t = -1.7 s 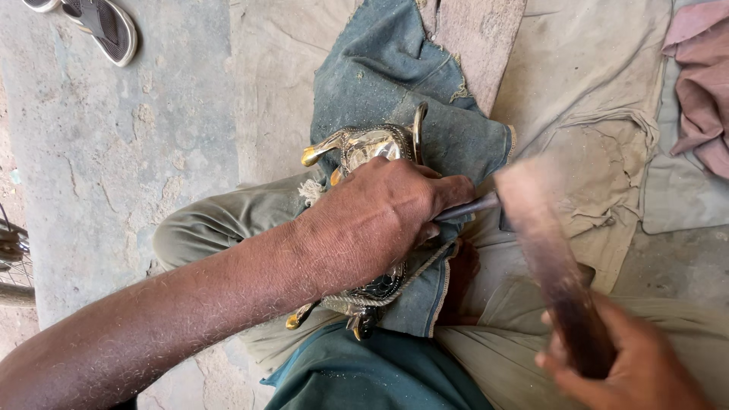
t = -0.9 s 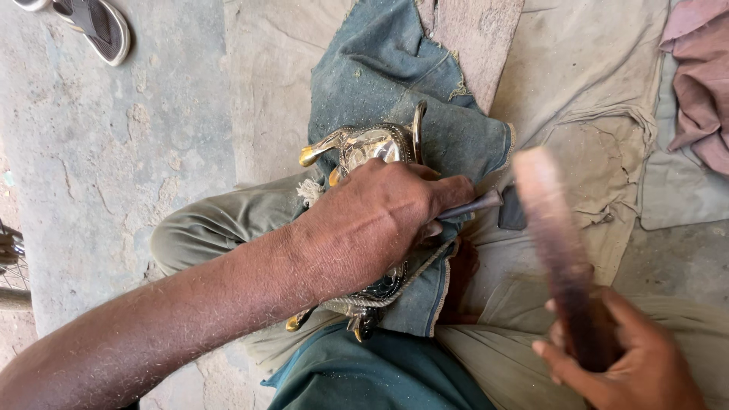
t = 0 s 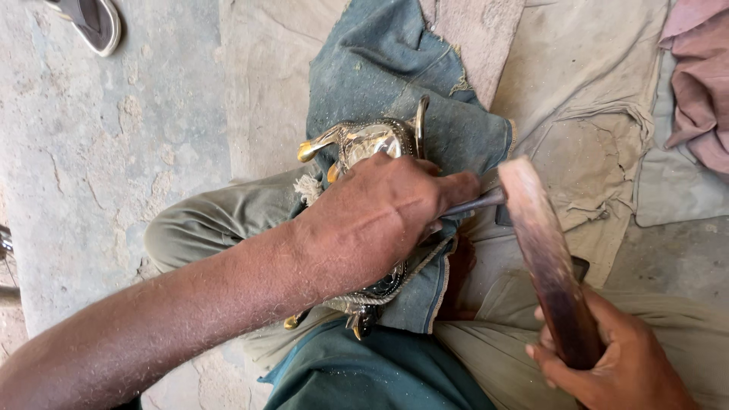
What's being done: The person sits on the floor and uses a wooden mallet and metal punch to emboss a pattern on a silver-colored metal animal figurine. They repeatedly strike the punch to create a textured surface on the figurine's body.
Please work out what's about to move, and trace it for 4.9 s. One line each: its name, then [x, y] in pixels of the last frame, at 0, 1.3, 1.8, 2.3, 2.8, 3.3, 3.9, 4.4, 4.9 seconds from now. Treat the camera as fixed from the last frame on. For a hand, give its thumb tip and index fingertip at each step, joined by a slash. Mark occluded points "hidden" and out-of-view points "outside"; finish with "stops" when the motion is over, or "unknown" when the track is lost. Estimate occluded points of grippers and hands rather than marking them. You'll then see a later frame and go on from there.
wooden mallet stick: [549, 264] [724, 214] outside [632, 173] outside outside outside [624, 180] outside
dark metal punch: [462, 206] [463, 155] [478, 140] [479, 132] [481, 127] [499, 130] [503, 133] [499, 142] [517, 134]
left hand: [438, 198]/[476, 178] [453, 187]/[462, 146] [459, 173]/[483, 122] [462, 165]/[483, 111] [470, 161]/[484, 114] [487, 163]/[508, 110] [493, 159]/[518, 107] [483, 169]/[512, 123] [516, 161]/[542, 112]
right hand: [542, 346]/[557, 314] [626, 306]/[657, 259] [670, 243]/[681, 225] [655, 259]/[667, 194] [690, 240]/[705, 229] [669, 233]/[688, 213] [655, 240]/[685, 207] [634, 254]/[645, 200] [692, 264]/[720, 228]

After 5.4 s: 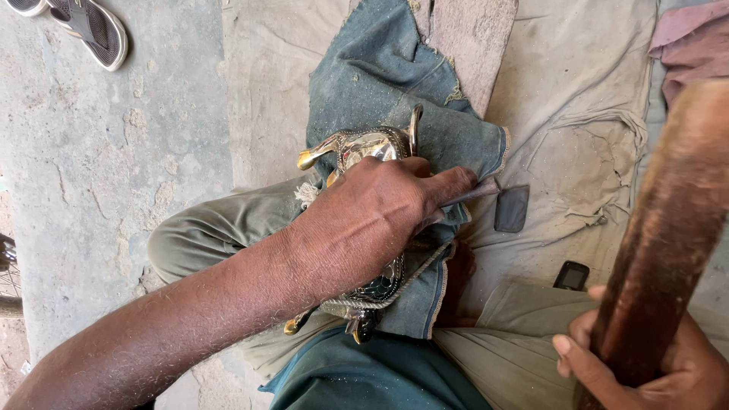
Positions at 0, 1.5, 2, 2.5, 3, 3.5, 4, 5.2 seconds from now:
wooden mallet stick: [666, 245] [621, 252] [683, 307] [616, 233] [571, 247] [558, 266] [696, 328] [585, 195]
dark metal punch: [462, 196] [471, 196] [473, 196] [472, 194] [464, 199] [463, 213] [434, 197] [423, 189]
left hand: [417, 203]/[471, 164] [431, 200]/[476, 173] [421, 208]/[478, 173] [422, 207]/[475, 166] [425, 207]/[475, 167] [437, 203]/[481, 185] [430, 223]/[436, 181] [425, 214]/[420, 175]
right hand: [567, 345]/[588, 293] [556, 358]/[571, 312] [589, 331]/[607, 317] [574, 329]/[589, 287] [572, 363]/[576, 314] [553, 364]/[573, 307] [602, 329]/[630, 313] [658, 234]/[658, 204]

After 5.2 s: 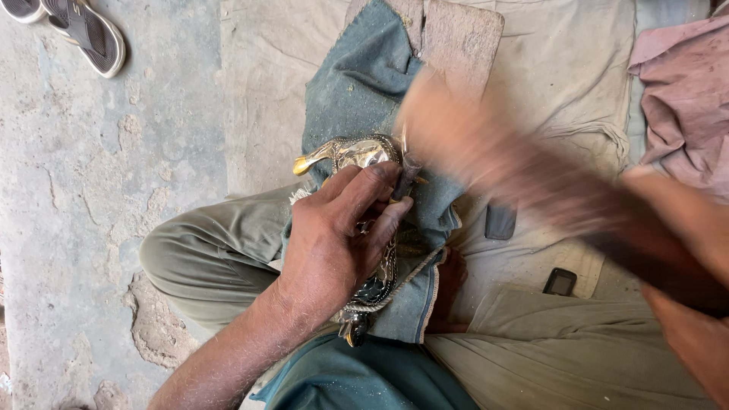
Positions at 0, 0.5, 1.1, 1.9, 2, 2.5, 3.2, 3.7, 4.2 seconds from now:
wooden mallet stick: [564, 196] [554, 192] [553, 162] [656, 100] [671, 85] [570, 66] outside outside [528, 31]
dark metal punch: [403, 184] [399, 183] [390, 184] [280, 152] [292, 139] [305, 87] [344, 60] [353, 53] [348, 42]
left hand: [405, 209]/[400, 170] [402, 209]/[394, 170] [395, 209]/[386, 174] [289, 180]/[282, 152] [300, 169]/[297, 141] [309, 120]/[312, 81] [337, 87]/[359, 51] [342, 80]/[372, 36] [337, 77]/[361, 34]
right hand: [632, 232]/[632, 204] [596, 231]/[587, 189] [630, 209]/[626, 150] [618, 133]/[632, 113] [616, 128]/[649, 107] [531, 107]/[558, 75] [486, 93]/[512, 32] [531, 67]/[546, 13] [555, 111]/[547, 78]

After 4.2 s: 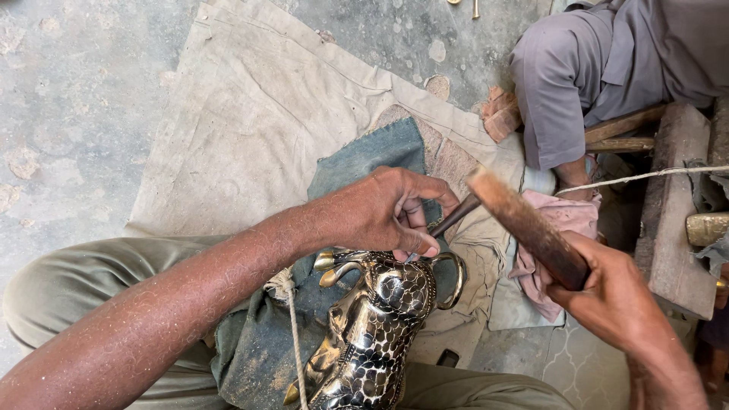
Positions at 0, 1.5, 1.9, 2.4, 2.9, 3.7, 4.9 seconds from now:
wooden mallet stick: [531, 230] [623, 249] [630, 252] [585, 257] [627, 261] [629, 271] [595, 268]
dark metal punch: [448, 221] [474, 253] [474, 246] [476, 248] [477, 249] [471, 250] [464, 251]
left hand: [437, 252]/[455, 215] [459, 276]/[492, 239] [460, 275]/[485, 241] [459, 273]/[488, 241] [459, 275]/[490, 242] [454, 276]/[487, 243] [442, 277]/[484, 250]
right hand: [540, 296]/[540, 271] [579, 312]/[590, 274] [584, 326]/[591, 300] [563, 322]/[577, 296] [570, 320]/[583, 297] [566, 315]/[576, 298] [566, 329]/[578, 296]

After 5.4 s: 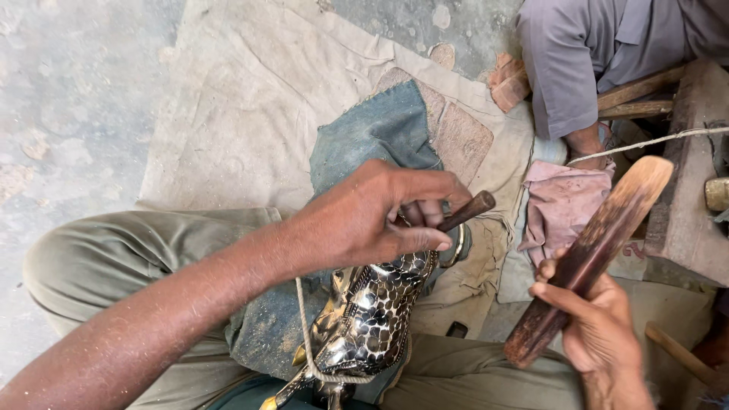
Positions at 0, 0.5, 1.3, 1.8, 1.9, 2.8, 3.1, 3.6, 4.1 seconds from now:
wooden mallet stick: [590, 260] [662, 253] [558, 260] [542, 245] [639, 217] [663, 296] [660, 321] [620, 265] [662, 205]
dark metal punch: [458, 218] [476, 247] [476, 250] [476, 249] [477, 249] [476, 246] [476, 245] [461, 226] [471, 238]
left hand: [453, 239]/[474, 208] [463, 270]/[490, 232] [463, 272]/[487, 235] [459, 272]/[489, 234] [461, 270]/[491, 234] [458, 268]/[488, 237] [457, 262]/[492, 232] [453, 256]/[465, 218] [458, 265]/[483, 220]
right hand: [539, 287]/[556, 255] [576, 333]/[611, 295] [557, 341]/[592, 279] [541, 325]/[572, 264] [563, 299]/[608, 266] [568, 292]/[631, 246] [588, 291]/[656, 262] [552, 325]/[574, 293] [595, 291]/[627, 279]

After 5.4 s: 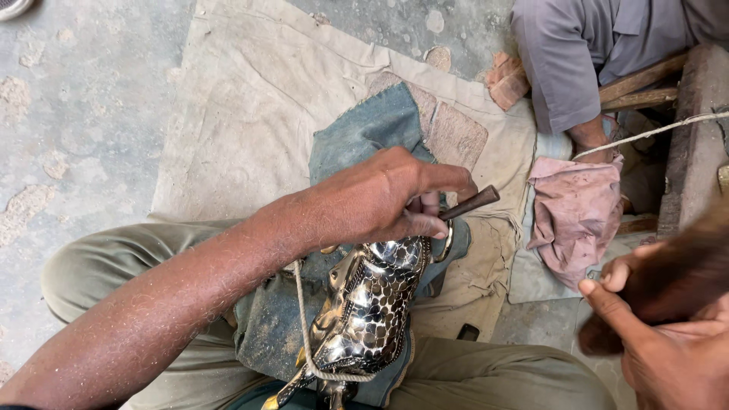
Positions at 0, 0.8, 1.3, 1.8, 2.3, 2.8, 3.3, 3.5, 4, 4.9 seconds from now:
wooden mallet stick: [672, 279] [590, 231] [577, 226] [640, 232] [563, 252] [621, 231] [649, 219] [664, 220] [624, 205] [572, 235]
dark metal punch: [459, 208] [463, 215] [465, 216] [463, 217] [462, 215] [459, 217] [441, 203] [447, 208] stops
left hand: [445, 236]/[471, 191] [444, 238]/[480, 201] [446, 243]/[483, 205] [441, 242]/[478, 202] [439, 239]/[475, 199] [440, 242]/[473, 202] [431, 231]/[451, 190] [433, 238]/[464, 198] [432, 237]/[466, 197] [432, 230]/[467, 191]
right hand: [591, 285]/[613, 283] [615, 253]/[597, 254] [552, 291]/[566, 260] [567, 294]/[588, 259] [569, 308]/[575, 278] [569, 290]/[593, 264] [578, 296]/[600, 266] [583, 282]/[610, 245] [563, 277]/[580, 245] [578, 293]/[588, 260]

